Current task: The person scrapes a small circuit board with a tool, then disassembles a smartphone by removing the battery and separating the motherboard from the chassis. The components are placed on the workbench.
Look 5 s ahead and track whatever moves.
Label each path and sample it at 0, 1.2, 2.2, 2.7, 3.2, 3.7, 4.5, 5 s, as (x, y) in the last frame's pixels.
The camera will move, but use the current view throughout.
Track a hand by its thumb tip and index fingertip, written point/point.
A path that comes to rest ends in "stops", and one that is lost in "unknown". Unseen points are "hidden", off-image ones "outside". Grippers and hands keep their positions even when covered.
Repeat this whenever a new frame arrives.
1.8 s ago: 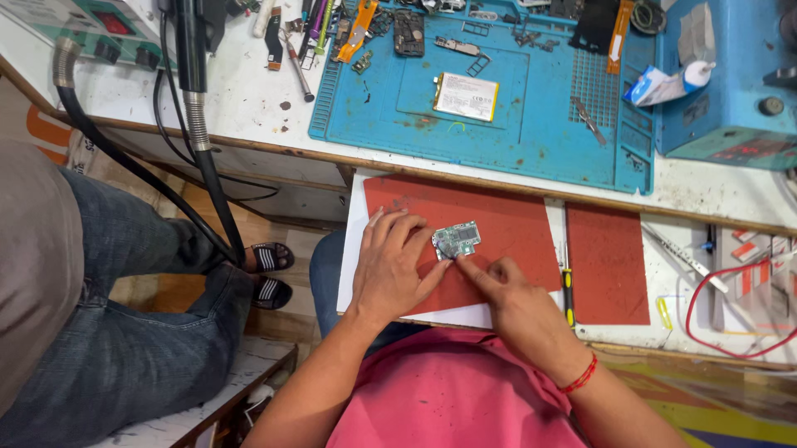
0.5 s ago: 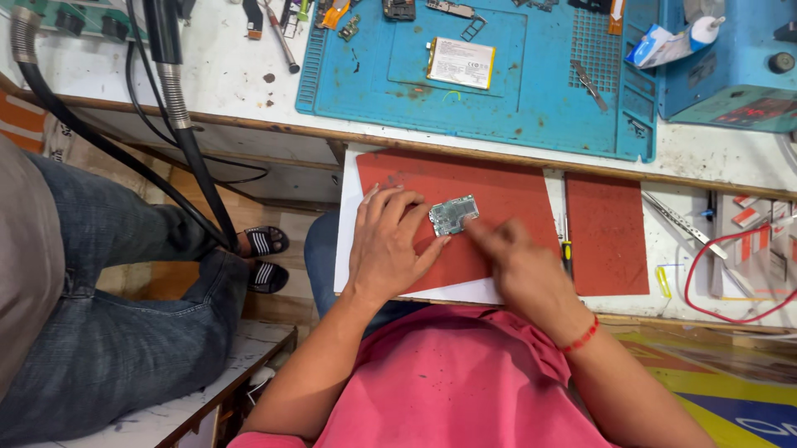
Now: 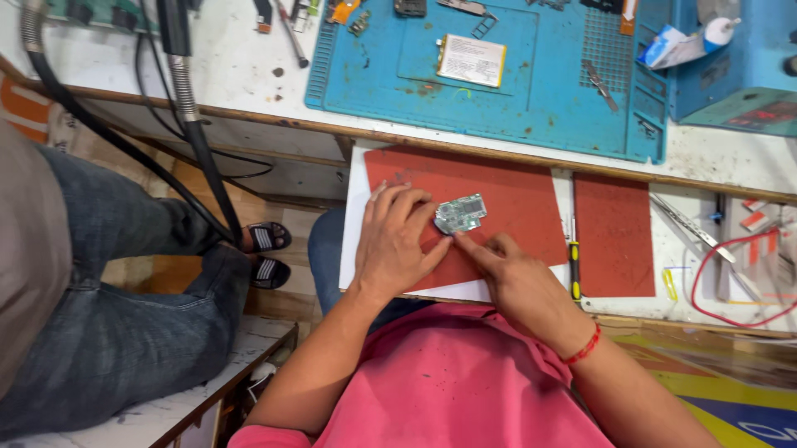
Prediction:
small cleaning brush: (448, 223) (449, 223) (463, 214) (471, 202) (475, 200) (477, 198) (454, 224) (456, 223)
right hand: (488, 266)/(458, 227) (498, 262)/(461, 223) (507, 260)/(474, 220) (508, 248)/(483, 213) (513, 249)/(492, 210) (517, 248)/(490, 209) (497, 263)/(464, 225) (504, 264)/(471, 224)

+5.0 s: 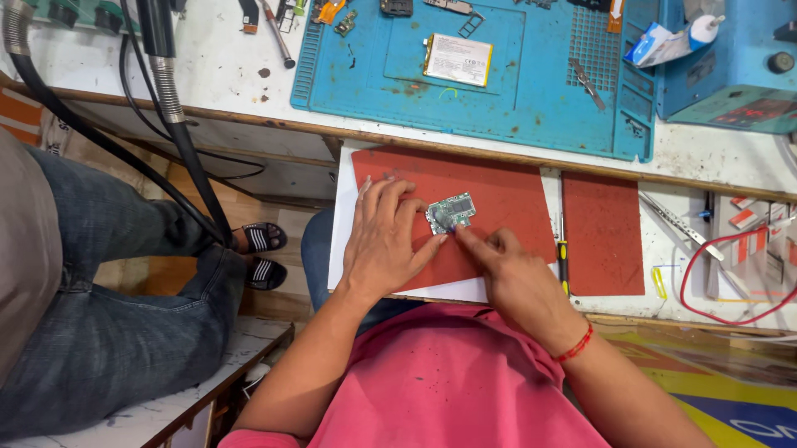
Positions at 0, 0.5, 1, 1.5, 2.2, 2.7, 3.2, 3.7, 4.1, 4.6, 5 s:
small cleaning brush: (445, 221) (455, 213) (435, 202) (457, 200) (454, 201) (459, 196) (460, 193) (444, 217) (463, 196) stops
right hand: (493, 262)/(460, 222) (490, 251)/(468, 215) (487, 258)/(456, 218) (498, 249)/(472, 207) (501, 250)/(472, 212) (498, 246)/(471, 205) (500, 244)/(474, 205) (493, 262)/(456, 218) (503, 247)/(479, 204) (495, 244)/(473, 208) (504, 244)/(475, 206)

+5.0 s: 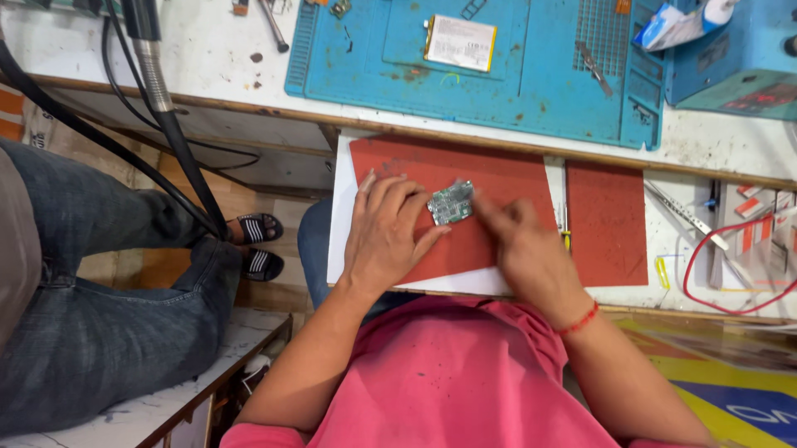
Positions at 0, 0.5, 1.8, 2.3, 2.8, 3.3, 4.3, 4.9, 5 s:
small cleaning brush: (462, 190) (470, 190) (442, 211) (444, 210) (446, 194) (455, 203) (466, 189) (458, 198) (445, 217)
left hand: (445, 233)/(427, 197) (444, 230)/(427, 197) (438, 234)/(425, 198) (439, 234)/(418, 196) (439, 231)/(420, 193) (440, 232)/(425, 171) (459, 215)/(423, 184) (445, 238)/(420, 208) (449, 238)/(421, 206)
right hand: (507, 238)/(478, 199) (504, 241)/(483, 198) (498, 251)/(452, 212) (497, 257)/(460, 214) (492, 238)/(462, 195) (495, 248)/(467, 207) (501, 237)/(482, 198) (500, 250)/(473, 208) (482, 256)/(454, 217)

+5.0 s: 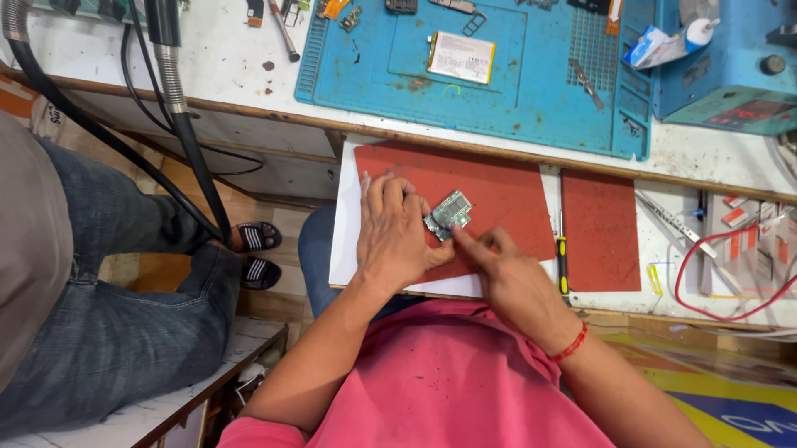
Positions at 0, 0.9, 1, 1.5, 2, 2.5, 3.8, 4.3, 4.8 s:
small cleaning brush: (445, 220) (443, 215) (451, 196) (461, 203) (460, 210) (447, 199) (442, 215) (449, 220) (454, 221)
left hand: (449, 241)/(421, 210) (437, 240)/(427, 210) (435, 241)/(423, 207) (436, 235)/(422, 207) (437, 235)/(420, 208) (434, 234)/(419, 207) (434, 234)/(419, 200) (440, 244)/(422, 211) (445, 238)/(430, 208)
right hand: (481, 258)/(454, 220) (493, 255)/(457, 218) (494, 249)/(467, 211) (506, 251)/(473, 210) (503, 256)/(470, 214) (495, 249)/(470, 209) (488, 255)/(453, 216) (500, 259)/(464, 222) (498, 259)/(464, 220)

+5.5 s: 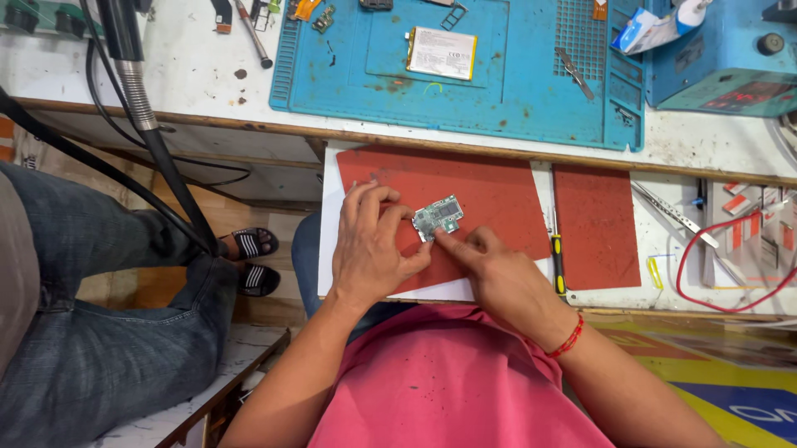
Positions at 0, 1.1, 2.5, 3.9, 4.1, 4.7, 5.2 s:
small cleaning brush: (428, 228) (437, 204) (423, 224) (431, 225) (444, 218) (437, 219) (448, 201)
right hand: (472, 261)/(438, 225) (477, 247)/(449, 211) (466, 260)/(434, 225) (482, 266)/(443, 226) (497, 259)/(459, 221) (481, 258)/(449, 217) (490, 249)/(465, 211)

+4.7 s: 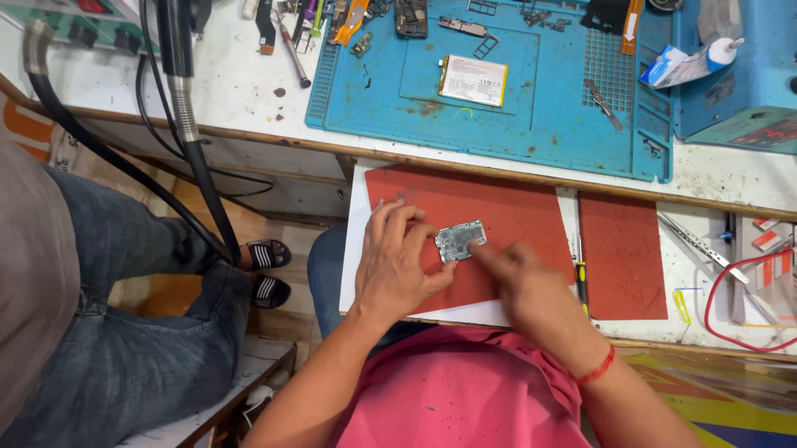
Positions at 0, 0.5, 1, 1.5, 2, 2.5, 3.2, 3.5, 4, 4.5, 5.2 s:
small cleaning brush: (462, 241) (474, 224) (483, 218) (483, 218) (478, 223) (476, 234) (481, 216) (462, 236) (469, 223) (469, 222) (479, 217)
right hand: (504, 283)/(474, 241) (513, 275)/(490, 235) (516, 272)/(496, 230) (517, 267)/(496, 227) (517, 276)/(495, 233) (521, 286)/(493, 242) (517, 266)/(495, 228) (508, 281)/(473, 241) (506, 279)/(480, 233) (512, 270)/(480, 229) (511, 265)/(492, 226)

